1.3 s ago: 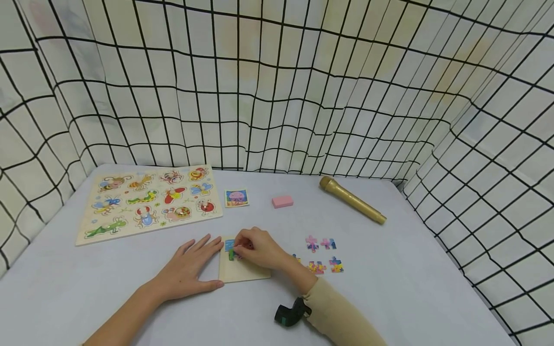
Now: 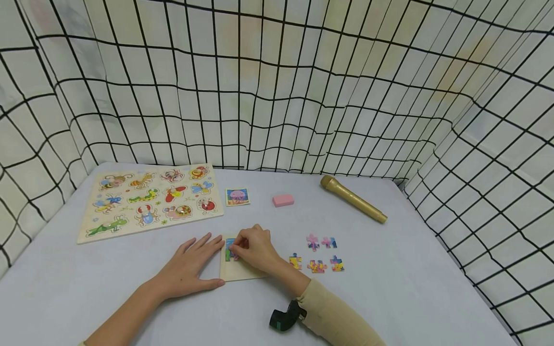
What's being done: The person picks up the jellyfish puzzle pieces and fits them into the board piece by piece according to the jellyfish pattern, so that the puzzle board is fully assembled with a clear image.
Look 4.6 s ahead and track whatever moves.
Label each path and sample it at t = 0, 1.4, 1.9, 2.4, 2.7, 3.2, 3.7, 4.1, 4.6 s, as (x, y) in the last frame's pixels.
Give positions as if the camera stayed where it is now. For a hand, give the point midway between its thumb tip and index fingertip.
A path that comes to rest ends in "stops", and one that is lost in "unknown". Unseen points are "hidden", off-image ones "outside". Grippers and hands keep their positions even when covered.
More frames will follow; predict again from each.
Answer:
right hand: (222, 247) (234, 246) (253, 240) (280, 232) (294, 234) (301, 238) stops

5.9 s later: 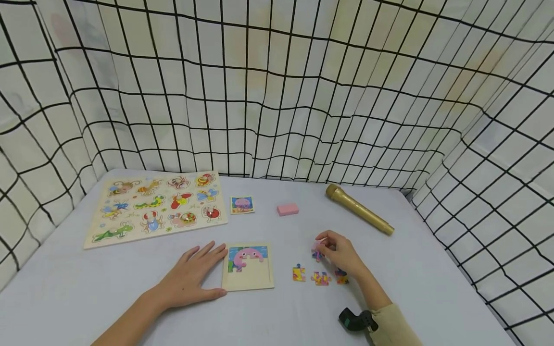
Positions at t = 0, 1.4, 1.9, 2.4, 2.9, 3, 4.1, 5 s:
pink and purple jigsaw piece: (319, 251) (277, 249) (258, 255) (247, 260) (248, 263) stops
right hand: (305, 243) (262, 239) (246, 246) (237, 251) (236, 255) (236, 255) (237, 255) (271, 237)

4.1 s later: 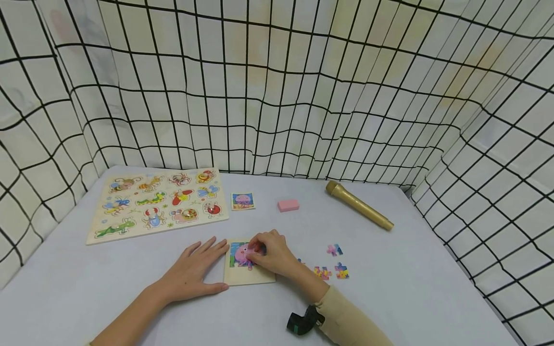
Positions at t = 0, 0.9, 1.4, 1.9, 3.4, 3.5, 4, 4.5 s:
pink and blue jigsaw piece: (335, 250) (335, 250) hidden hidden (334, 249) (334, 248) (326, 246) (309, 240)
right hand: (238, 251) (272, 233) (298, 233) (316, 239) (323, 243) (322, 243) (315, 240) (298, 236)

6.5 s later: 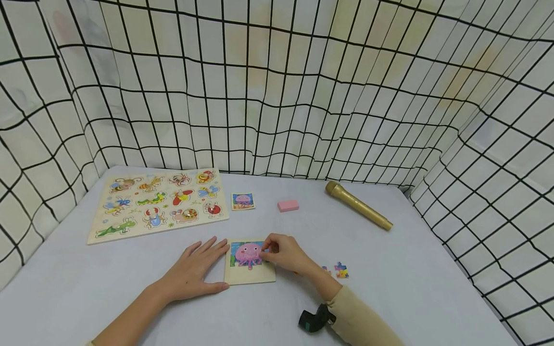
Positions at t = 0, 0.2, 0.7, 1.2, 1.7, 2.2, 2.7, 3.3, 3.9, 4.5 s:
right hand: (251, 252) (251, 253) (250, 254) (251, 255) (256, 255) (272, 253) (287, 258) (290, 266) (290, 266) (290, 258)

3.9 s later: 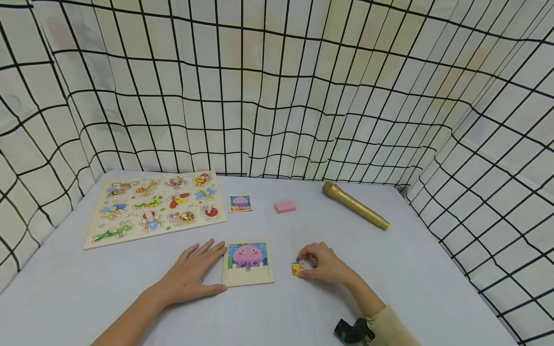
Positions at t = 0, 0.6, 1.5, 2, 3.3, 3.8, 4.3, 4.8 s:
yellow jigsaw piece with blue tab: (297, 268) (298, 267) (275, 262) (255, 264) (234, 273) stops
right hand: (287, 266) (288, 258) (265, 253) (246, 256) (223, 265) (223, 267) (223, 266) (231, 265)

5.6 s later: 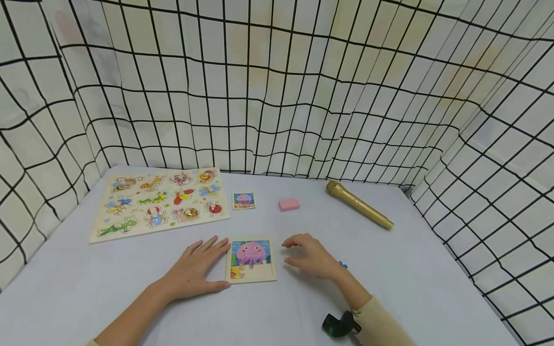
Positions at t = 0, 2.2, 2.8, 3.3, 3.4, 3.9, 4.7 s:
orange and pink jigsaw piece: hidden (313, 263) (291, 258) (271, 261) (266, 262) (252, 268) (250, 270)
right hand: (273, 252) (303, 262) (282, 257) (260, 260) (256, 261) (244, 263) (240, 266)

